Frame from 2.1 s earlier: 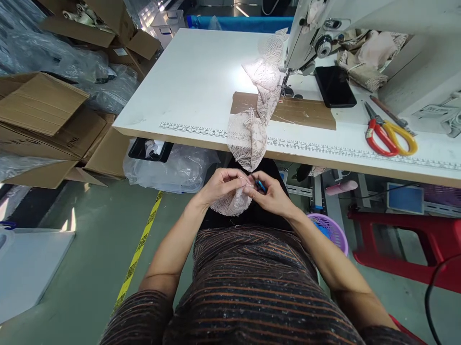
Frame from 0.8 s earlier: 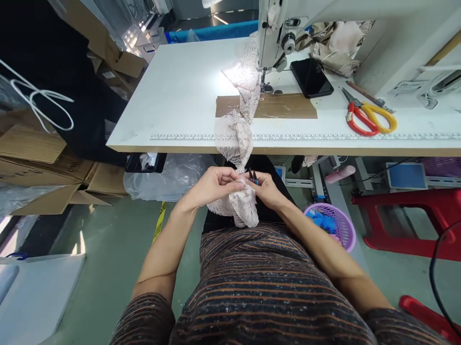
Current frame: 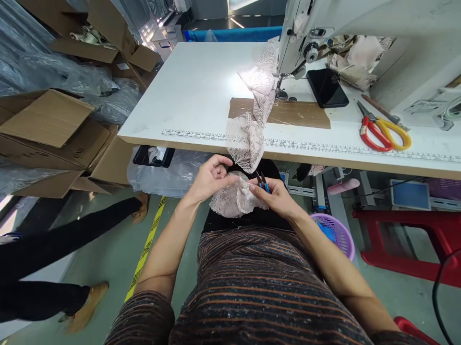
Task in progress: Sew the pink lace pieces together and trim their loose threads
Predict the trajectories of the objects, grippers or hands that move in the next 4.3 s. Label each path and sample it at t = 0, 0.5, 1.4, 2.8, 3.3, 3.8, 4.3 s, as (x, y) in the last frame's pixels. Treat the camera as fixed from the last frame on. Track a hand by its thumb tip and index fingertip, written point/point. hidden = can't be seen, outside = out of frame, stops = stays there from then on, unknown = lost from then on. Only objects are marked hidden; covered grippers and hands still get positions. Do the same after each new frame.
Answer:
blue-handled thread snips: (263, 183) (264, 188) (255, 192) (260, 188) (266, 168) (261, 227) (244, 188)
chain of pink lace pieces: (257, 107) (257, 107) (257, 107) (257, 107) (255, 118) (249, 119) (249, 115)
left hand: (240, 178)/(231, 168) (232, 201)/(236, 182) (236, 192)/(231, 189) (231, 192)/(231, 179) (225, 175)/(228, 173) (241, 197)/(252, 197) (242, 195)/(242, 194)
right hand: (248, 187)/(244, 191) (249, 188)/(245, 189) (241, 194)/(235, 192) (249, 187)/(248, 188) (254, 167)/(253, 167) (246, 230)/(240, 230) (246, 184)/(249, 202)

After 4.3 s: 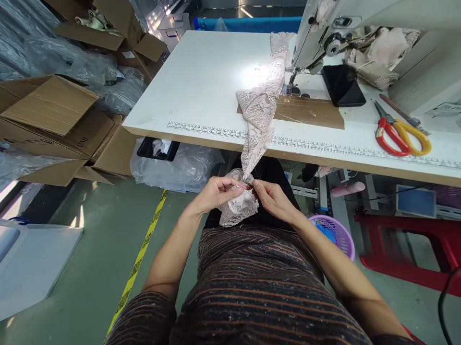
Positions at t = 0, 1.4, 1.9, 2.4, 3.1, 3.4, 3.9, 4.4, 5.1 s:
blue-handled thread snips: (250, 186) (277, 184) (278, 196) (259, 181) (252, 176) (263, 187) (304, 171) (267, 172) (273, 184)
stack of pink lace pieces: (233, 206) (233, 206) (233, 206) (233, 206) (235, 202) (237, 200) (238, 195) (241, 204) (245, 198)
left hand: (248, 194)/(247, 193) (263, 206)/(259, 209) (266, 190)/(267, 188) (255, 183)/(255, 185) (253, 182)/(249, 188) (250, 179)/(250, 178) (233, 192)/(238, 180) (250, 183)/(249, 165) (251, 188)/(250, 170)
right hand: (253, 183)/(254, 201) (266, 181)/(268, 180) (261, 199)/(260, 203) (265, 175)/(261, 195) (253, 176)/(256, 191) (250, 188)/(251, 188) (290, 172)/(287, 176) (256, 170)/(249, 172) (259, 187)/(252, 193)

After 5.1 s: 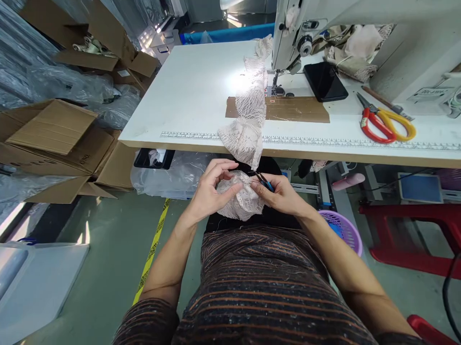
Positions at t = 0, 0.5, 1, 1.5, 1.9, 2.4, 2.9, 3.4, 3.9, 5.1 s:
blue-handled thread snips: (264, 182) (263, 185) (259, 191) (258, 183) (259, 185) (260, 163) (263, 198) (263, 182) (246, 179) (261, 229)
chain of pink lace pieces: (250, 107) (250, 107) (250, 107) (250, 107) (250, 107) (248, 108) (237, 112) (242, 117) (241, 114) (244, 112)
stack of pink lace pieces: (238, 198) (237, 199) (234, 203) (231, 200) (235, 200) (234, 197) (226, 201) stops
left hand: (243, 188)/(241, 170) (243, 188)/(240, 182) (244, 195)/(240, 194) (237, 186)/(231, 187) (236, 205)/(242, 179) (234, 183)/(236, 174) (227, 171)/(229, 173) (247, 189)/(244, 188) (242, 187)/(242, 188) (237, 178)/(248, 179)
right hand: (250, 186)/(246, 193) (249, 189)/(245, 189) (246, 196)/(248, 190) (240, 194)/(250, 187) (243, 188)/(245, 192) (251, 164)/(260, 158) (244, 201)/(241, 198) (254, 186)/(251, 193) (244, 178)/(245, 192) (244, 233)/(248, 243)

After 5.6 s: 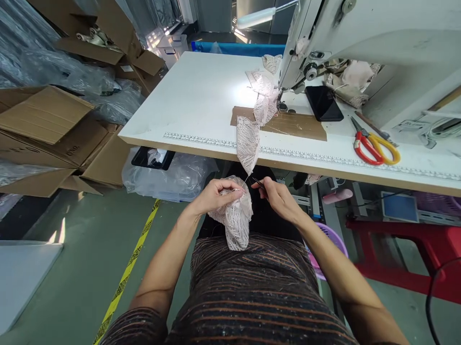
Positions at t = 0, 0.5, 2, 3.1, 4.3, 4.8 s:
blue-handled thread snips: (258, 183) (250, 187) (284, 184) (259, 203) (256, 196) (258, 191)
stack of pink lace pieces: (226, 208) (229, 206) (229, 204) (237, 206) (233, 205) (233, 205)
left hand: (245, 196)/(244, 197) (243, 192)/(244, 196) (236, 197)/(237, 181) (238, 211)/(242, 187) (238, 195)/(230, 194) (232, 203)/(231, 191)
right hand: (262, 183)/(253, 197) (251, 181)/(247, 195) (269, 189)/(268, 193) (244, 206)/(240, 208) (241, 198)/(244, 206) (244, 190)/(244, 199)

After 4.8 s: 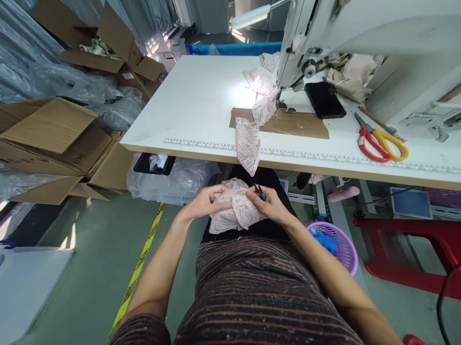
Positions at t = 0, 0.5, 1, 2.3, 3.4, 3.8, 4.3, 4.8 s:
blue-handled thread snips: (260, 193) (268, 169) (255, 251) (240, 200) (262, 197) (263, 216) (258, 186) (252, 193)
chain of pink lace pieces: (259, 115) (258, 114) (253, 123) (255, 119) (251, 127) (253, 120) (256, 116) (256, 116)
stack of pink lace pieces: (236, 207) (234, 205) (234, 206) (230, 211) (225, 200) (225, 200) (236, 209) (235, 209)
left hand: (234, 205)/(233, 193) (228, 187)/(229, 182) (237, 186)/(254, 195) (238, 205)/(233, 210) (245, 228)/(232, 240) (243, 191)/(246, 190) (252, 197)/(248, 198) (249, 197)/(246, 200)
right hand: (246, 192)/(247, 201) (250, 164)/(251, 171) (236, 258)/(242, 265) (240, 199)/(241, 213) (248, 196)/(255, 212) (243, 217)/(259, 229) (261, 182)/(257, 201) (254, 189)/(256, 205)

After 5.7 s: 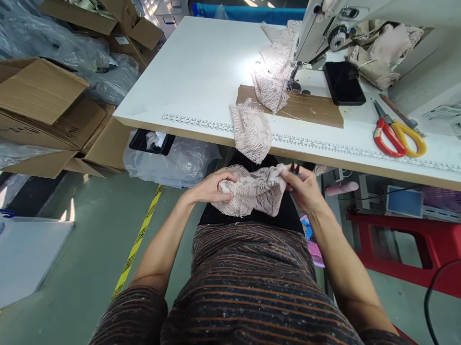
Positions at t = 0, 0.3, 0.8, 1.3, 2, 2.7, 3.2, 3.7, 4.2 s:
blue-handled thread snips: (294, 170) (280, 171) (256, 180) (262, 185) (271, 178) (255, 181) (249, 177) (243, 184) (271, 167)
left hand: (235, 195)/(236, 185) (243, 195)/(236, 195) (245, 185)/(229, 189) (241, 198)/(243, 187) (221, 166)/(220, 156) (245, 194)/(238, 192) (241, 189)/(237, 190) (240, 186)/(236, 190) (240, 182)/(237, 186)
right hand: (281, 173)/(278, 178) (262, 168)/(261, 170) (243, 183)/(242, 190) (249, 187)/(248, 198) (251, 175)/(251, 182) (256, 184)/(253, 199) (251, 174)/(243, 189) (246, 181)/(243, 197) (259, 164)/(256, 164)

